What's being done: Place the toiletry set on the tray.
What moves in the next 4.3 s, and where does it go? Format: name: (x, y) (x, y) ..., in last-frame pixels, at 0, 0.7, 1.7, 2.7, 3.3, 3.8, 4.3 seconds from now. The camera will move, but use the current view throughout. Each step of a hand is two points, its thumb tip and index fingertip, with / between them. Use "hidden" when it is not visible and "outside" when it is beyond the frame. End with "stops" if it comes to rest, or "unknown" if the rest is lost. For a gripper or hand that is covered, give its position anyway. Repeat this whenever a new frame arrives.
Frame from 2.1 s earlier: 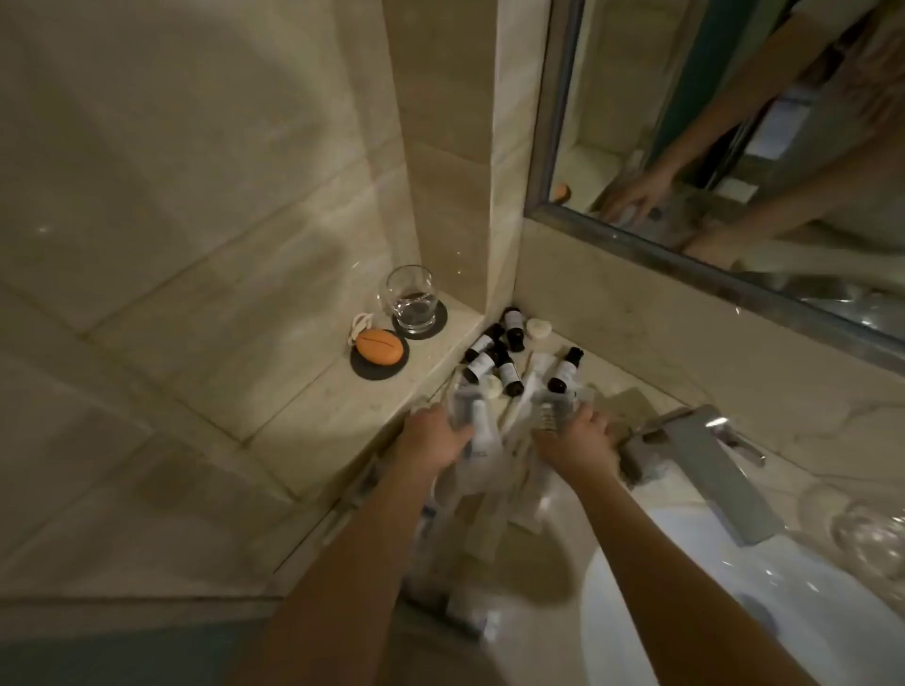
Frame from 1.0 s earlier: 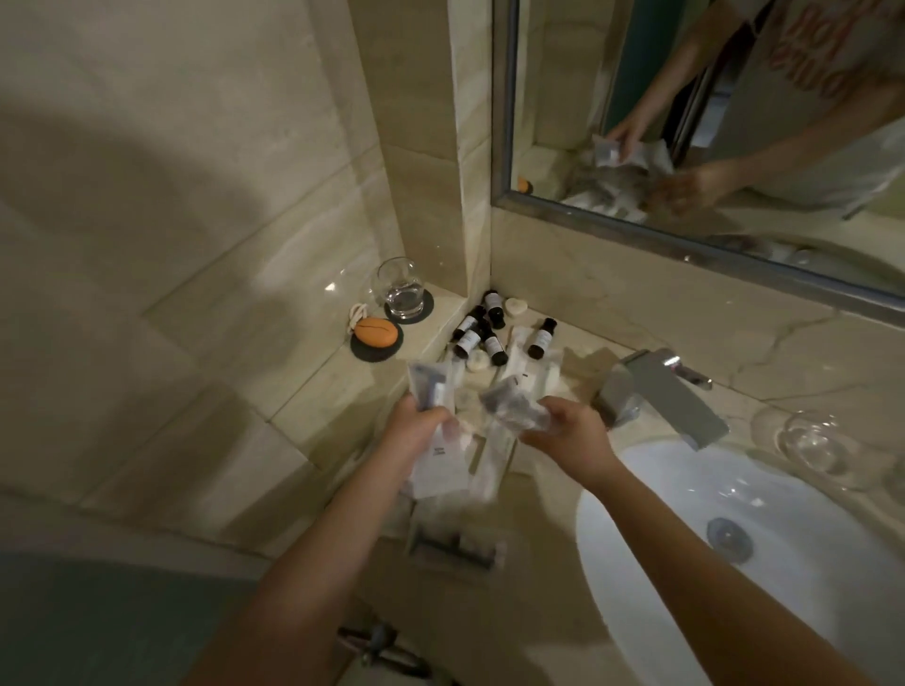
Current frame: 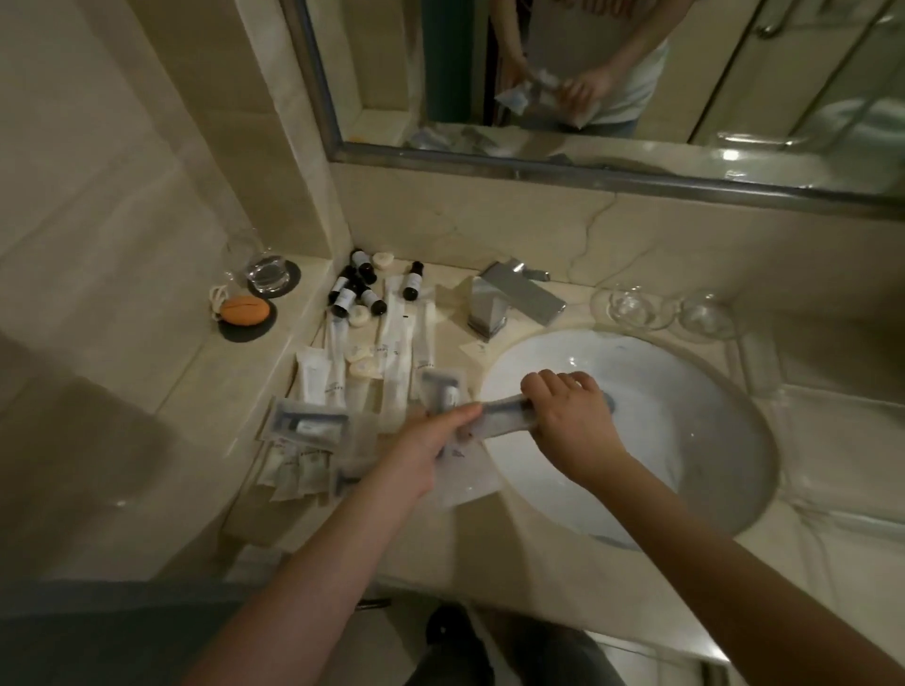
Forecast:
razor kit in frosted packet: (455, 441) (653, 371) (766, 344) outside outside outside outside
razor kit in frosted packet: (509, 416) (753, 376) (830, 352) (831, 349) (890, 362) stops
left hand: (484, 405)/(464, 409) (682, 352)/(679, 351) (775, 315)/(785, 324) (859, 382)/(839, 338) outside/(900, 345) outside/(896, 345) (801, 377)/(785, 347)
right hand: (539, 418)/(533, 404) (746, 405)/(766, 397) (860, 342)/(868, 336) outside outside outside (872, 392)/(887, 385)

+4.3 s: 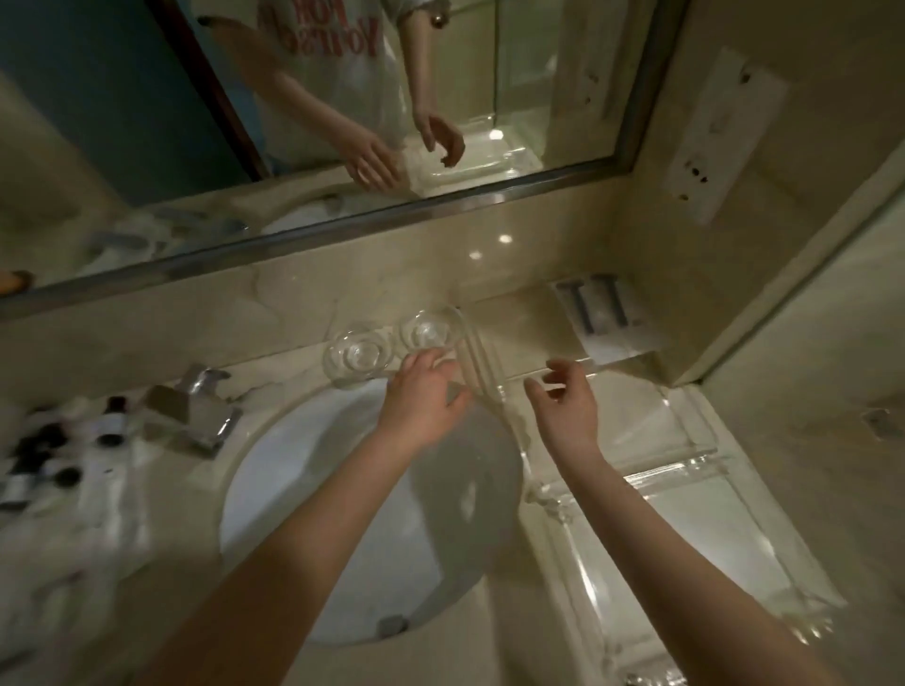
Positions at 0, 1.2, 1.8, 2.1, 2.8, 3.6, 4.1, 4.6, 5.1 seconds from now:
razor kit in frosted packet: hidden outside outside outside (361, 411) (455, 353) (451, 353) (466, 349) (478, 348)
razor kit in frosted packet: hidden outside outside (53, 558) (483, 411) (537, 327) (540, 315) (547, 319) (547, 319)
left hand: (465, 391)/(455, 360) outside outside (13, 574)/(14, 556) (380, 402)/(386, 393) (458, 358)/(459, 346) (457, 356)/(458, 345) (472, 361)/(461, 358) (442, 324)/(437, 326)
right hand: (527, 379)/(544, 362) outside/(66, 646) (61, 654)/(70, 623) (119, 569)/(108, 541) (481, 441)/(483, 414) (552, 330)/(565, 321) (541, 343)/(535, 314) (485, 324)/(486, 299) (510, 339)/(515, 340)

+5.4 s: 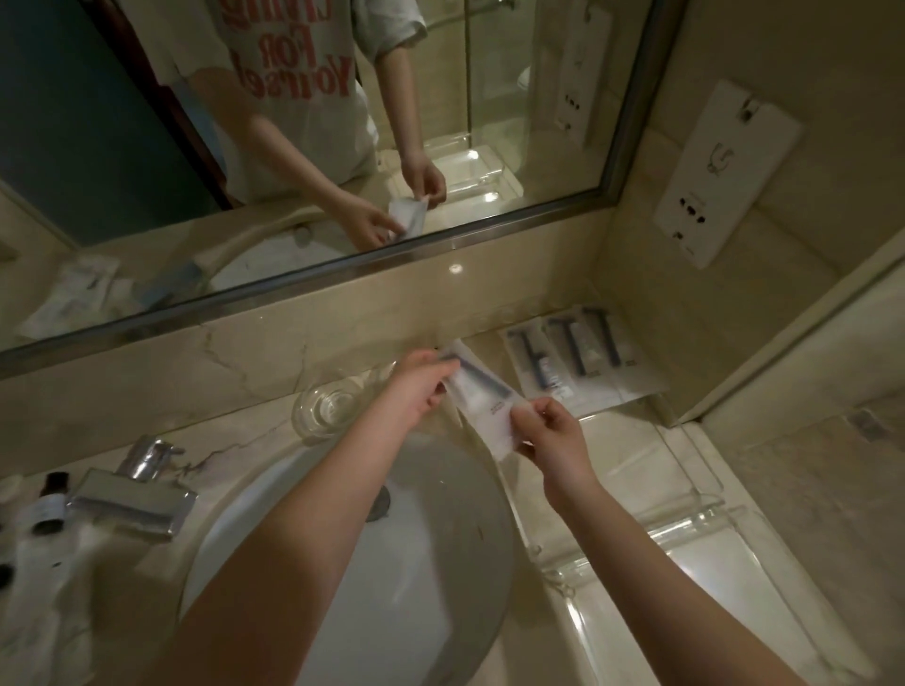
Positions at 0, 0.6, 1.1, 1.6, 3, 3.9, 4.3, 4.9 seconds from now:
razor kit in frosted packet: (482, 396) (499, 384) stops
long white toiletry packet: outside outside outside outside outside (203, 584) (390, 518) (465, 464)
long white toiletry packet: (72, 607) (72, 607) (72, 607) (72, 607) (61, 595) (302, 562) (540, 491) (598, 457)
left hand: (458, 365)/(454, 364) (484, 358)/(465, 342) (468, 367)/(449, 344) (272, 552)/(257, 513) outside (209, 575)/(205, 597) (404, 500)/(395, 517) (484, 455)/(475, 468)
right hand: (514, 412)/(518, 418) (530, 417)/(535, 410) (537, 421)/(546, 400) (332, 543)/(333, 505) (62, 627)/(90, 619) (338, 588)/(352, 583) (582, 530)/(582, 520) (637, 453)/(665, 433)

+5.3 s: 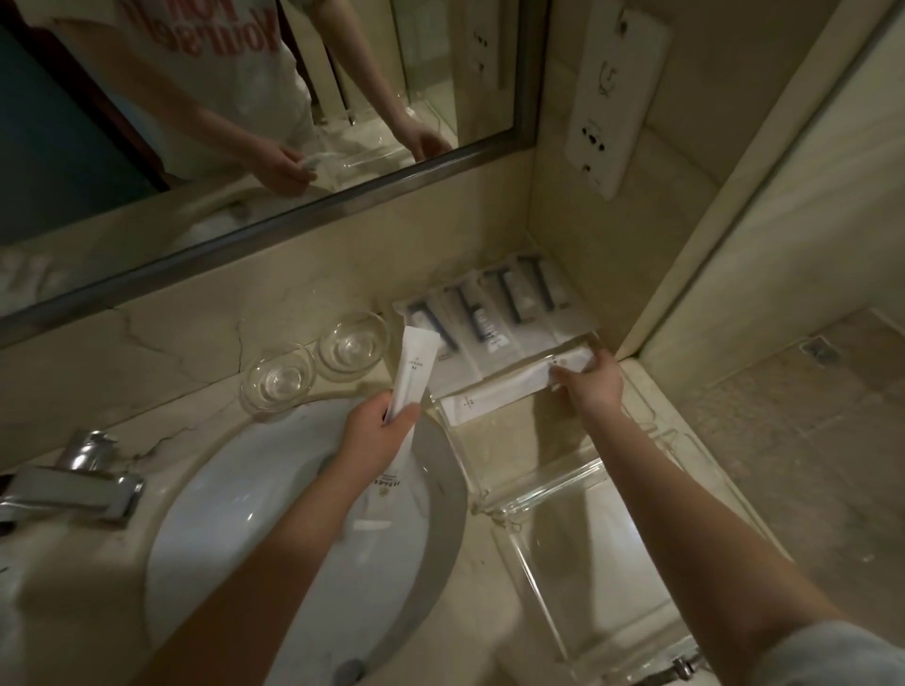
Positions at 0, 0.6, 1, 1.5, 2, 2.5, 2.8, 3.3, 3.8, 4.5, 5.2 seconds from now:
long white toiletry packet: (400, 414) (431, 405) (471, 397) (398, 380) (538, 397) (529, 396) (523, 396) (517, 409) stops
left hand: (414, 404)/(406, 419) (450, 395)/(437, 410) (448, 398)/(434, 386) (405, 346)/(420, 361) (517, 417)/(506, 416) (496, 454)/(497, 412) (499, 457)/(497, 411) (429, 446)/(428, 413) (103, 662)/(95, 631) outside outside
right hand: (548, 366)/(584, 345) (547, 354)/(556, 343) (536, 346)/(536, 354) (475, 436)/(475, 433) (592, 358)/(596, 364) (569, 376)/(591, 369) (564, 384)/(589, 365) (482, 408)/(490, 380) (189, 613)/(200, 576) outside outside/(26, 644)

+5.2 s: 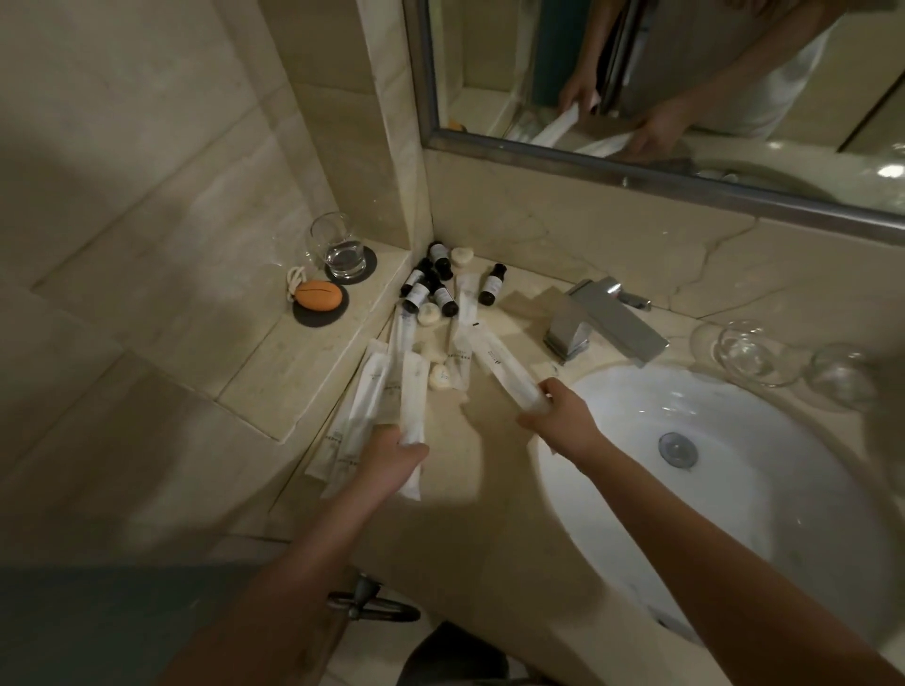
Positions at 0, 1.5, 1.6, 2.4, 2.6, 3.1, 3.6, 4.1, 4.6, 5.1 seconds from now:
long white toiletry packet: (413, 421) outside outside outside outside outside outside outside outside outside
long white toiletry packet: (509, 372) outside outside outside outside outside stops
left hand: (425, 445)/(419, 444) (888, 514)/(873, 512) outside/(901, 529) outside outside outside outside outside outside outside
right hand: (518, 415)/(527, 398) outside outside outside outside outside outside outside outside outside

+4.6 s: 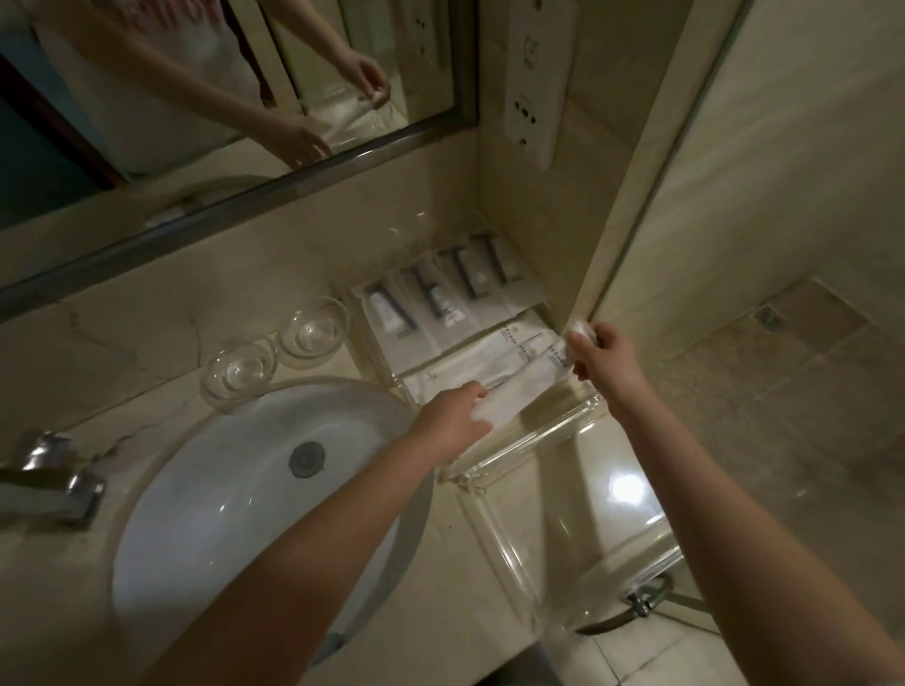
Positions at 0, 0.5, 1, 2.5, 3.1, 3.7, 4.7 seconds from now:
long white toiletry packet: (520, 389) (508, 410) (508, 409) hidden hidden hidden (501, 414)
long white toiletry packet: hidden hidden hidden outside outside outside (396, 447)
long white toiletry packet: hidden hidden hidden outside outside outside (524, 432)
left hand: (491, 422)/(484, 392) (470, 438)/(476, 408) (471, 435)/(483, 399) outside outside outside (404, 452)/(403, 445)
right hand: (569, 335)/(571, 345) (560, 386)/(570, 362) (534, 389)/(529, 360) outside outside outside (578, 436)/(586, 443)

